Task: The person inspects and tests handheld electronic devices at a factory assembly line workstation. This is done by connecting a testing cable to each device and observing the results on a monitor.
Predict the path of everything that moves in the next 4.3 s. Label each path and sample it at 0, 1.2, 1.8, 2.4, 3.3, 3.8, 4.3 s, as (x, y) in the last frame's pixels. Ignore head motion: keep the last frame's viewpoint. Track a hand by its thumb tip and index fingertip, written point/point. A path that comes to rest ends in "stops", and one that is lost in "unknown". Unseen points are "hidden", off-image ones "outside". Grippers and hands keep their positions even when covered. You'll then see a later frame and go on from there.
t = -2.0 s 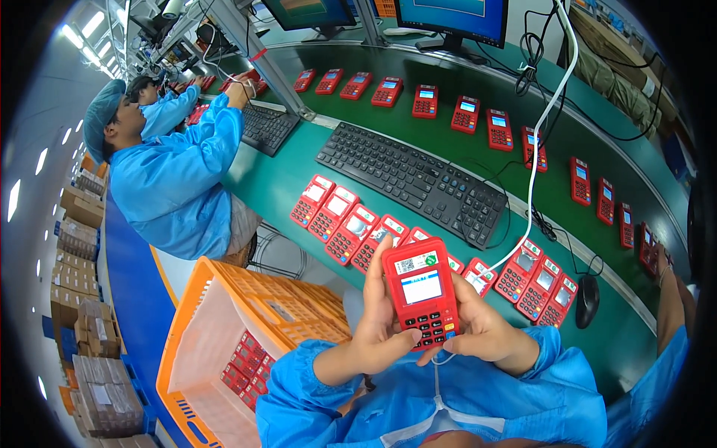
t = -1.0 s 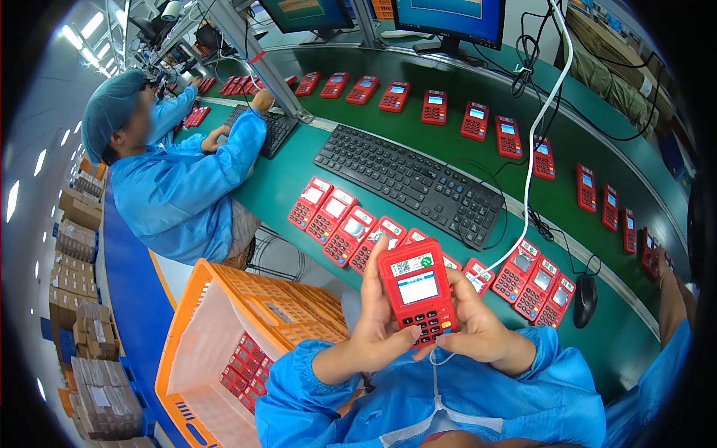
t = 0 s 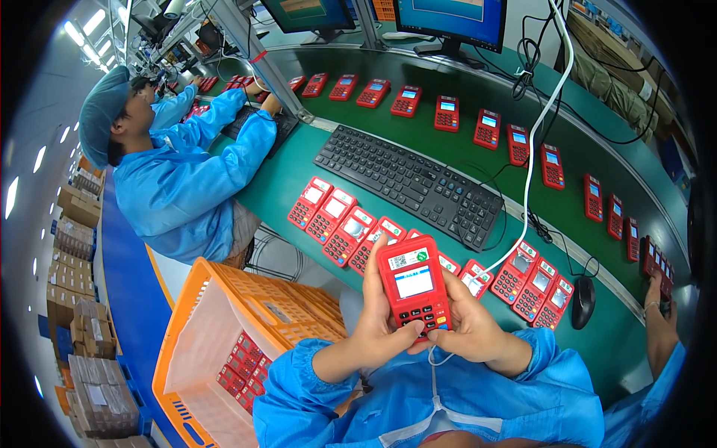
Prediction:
right hand: (429, 333)/(425, 264) (433, 336)/(424, 266) (436, 336)/(423, 268) (433, 333)/(424, 266) (437, 323)/(424, 268) (440, 316)/(425, 266) (434, 335)/(428, 264)

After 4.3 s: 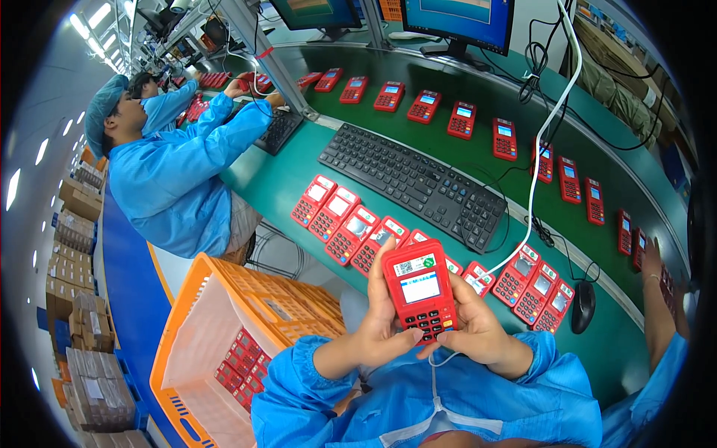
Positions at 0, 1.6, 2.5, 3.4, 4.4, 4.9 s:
red handheld payment terminal: (421, 292) (422, 293) (428, 288) (269, 334) hidden hidden
red handheld payment terminal: (477, 281) (477, 281) (477, 281) (477, 281) (477, 281) (470, 296)
white test cable: (539, 141) (539, 141) (539, 141) (539, 141) (533, 171) (536, 169)
left hand: (419, 327)/(386, 239) (423, 328)/(386, 241) (395, 275)/(417, 249) (250, 331)/(269, 323) (214, 315)/(215, 306) (415, 304)/(430, 308)
right hand: (436, 337)/(432, 266) (435, 340)/(434, 267) (436, 321)/(440, 260) (445, 311)/(437, 298) (461, 333)/(456, 333) (464, 328)/(446, 332)

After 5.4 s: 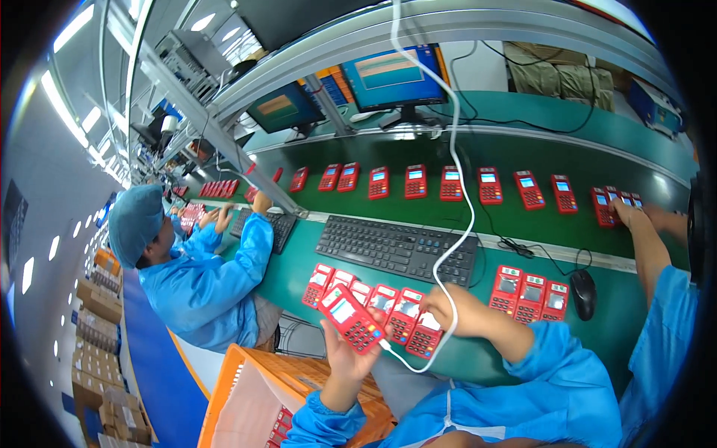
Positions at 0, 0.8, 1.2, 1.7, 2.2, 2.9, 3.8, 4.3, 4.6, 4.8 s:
white test cable: (467, 202) (437, 158) (439, 162) (423, 162) (423, 161) (424, 160) (403, 165) (425, 163) (444, 167) (453, 169)
left hand: (318, 320)/(361, 305) (352, 320)/(383, 315) (347, 319)/(380, 312) (333, 319)/(370, 306) (337, 320)/(371, 307) (338, 318)/(373, 304) (333, 321)/(370, 302) (336, 319)/(372, 304) (325, 321)/(361, 300) (328, 323)/(362, 302)
right hand: (432, 313)/(422, 308) (379, 272)/(376, 263) (381, 272)/(376, 261) (382, 268)/(376, 258) (383, 270)/(377, 260) (386, 268)/(378, 258) (386, 268)/(376, 254) (388, 280)/(377, 265) (394, 349)/(389, 352) (389, 348)/(381, 356)

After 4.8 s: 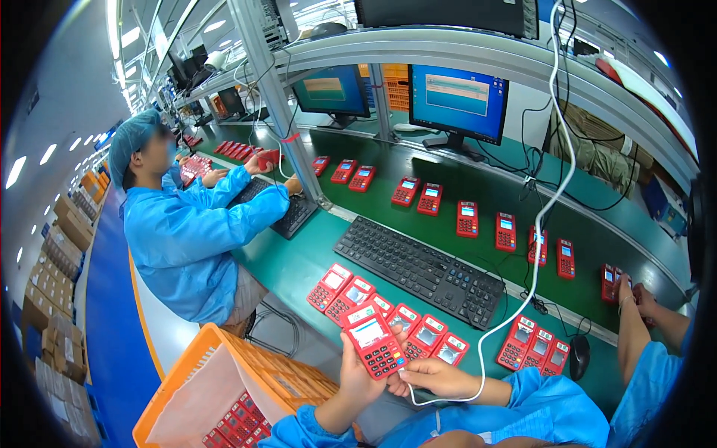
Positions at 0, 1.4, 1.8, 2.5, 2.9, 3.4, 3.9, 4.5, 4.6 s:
red handheld payment terminal: hidden hidden (324, 427) (228, 407) (357, 326) (397, 330) (392, 337) stops
red handheld payment terminal: (373, 339) (324, 403) (326, 406) hidden hidden hidden hidden hidden hidden
white test cable: (540, 218) hidden hidden (537, 231) (551, 225) (537, 236) (533, 242) (532, 239) (536, 237)
left hand: (340, 335)/(382, 321) (314, 397)/(316, 400) (335, 434)/(314, 432) (222, 412)/(220, 392) (302, 325)/(356, 301) (351, 316)/(407, 303) (350, 331)/(407, 319) (370, 335)/(407, 326) (371, 335)/(406, 324)
right hand: (401, 375)/(387, 381) (407, 395)/(409, 401) (405, 402)/(403, 403) (379, 423)/(377, 425) (429, 390)/(416, 395) (437, 378)/(424, 388) (429, 370)/(414, 380) (424, 366)/(421, 353) (424, 362)/(421, 342)

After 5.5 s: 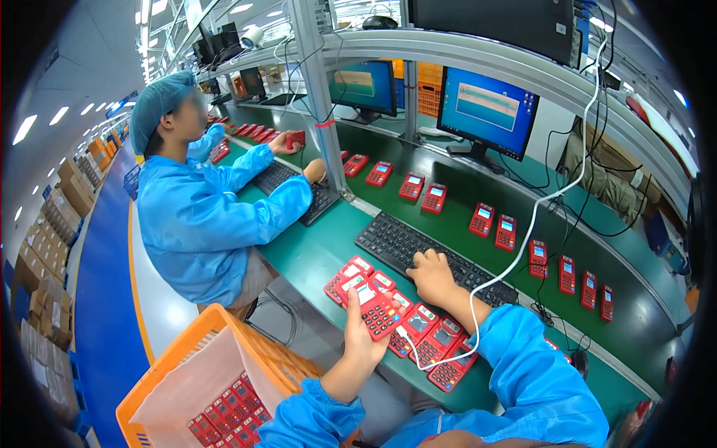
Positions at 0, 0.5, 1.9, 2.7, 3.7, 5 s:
red handheld payment terminal: (371, 307) (372, 303) (429, 349) (405, 325) (469, 394) (473, 375)
white test cable: (537, 204) (533, 204) (556, 233) (548, 239) (552, 254) (551, 281)
left hand: (342, 291)/(379, 289) (350, 287)/(381, 287) (421, 345)/(435, 332) (372, 317)/(426, 323) (473, 399)/(473, 389) (395, 324)/(386, 284)
right hand: (417, 280)/(410, 276) (415, 285)/(413, 279) (433, 383)/(416, 386) (422, 359)/(415, 369) (498, 398)/(494, 392) (449, 403)/(481, 371)

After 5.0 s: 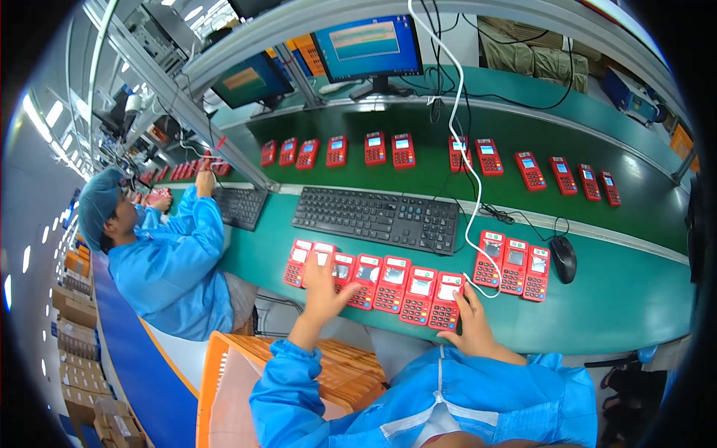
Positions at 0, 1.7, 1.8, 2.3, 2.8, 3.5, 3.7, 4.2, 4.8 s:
left hand: (354, 283)/(327, 252) (413, 341)/(412, 305) (419, 343)/(421, 309) (429, 345)/(426, 308) stops
right hand: (439, 336)/(455, 294) (450, 341)/(448, 316) (450, 340)/(448, 315) (451, 341)/(449, 317) (451, 338)/(448, 313) stops

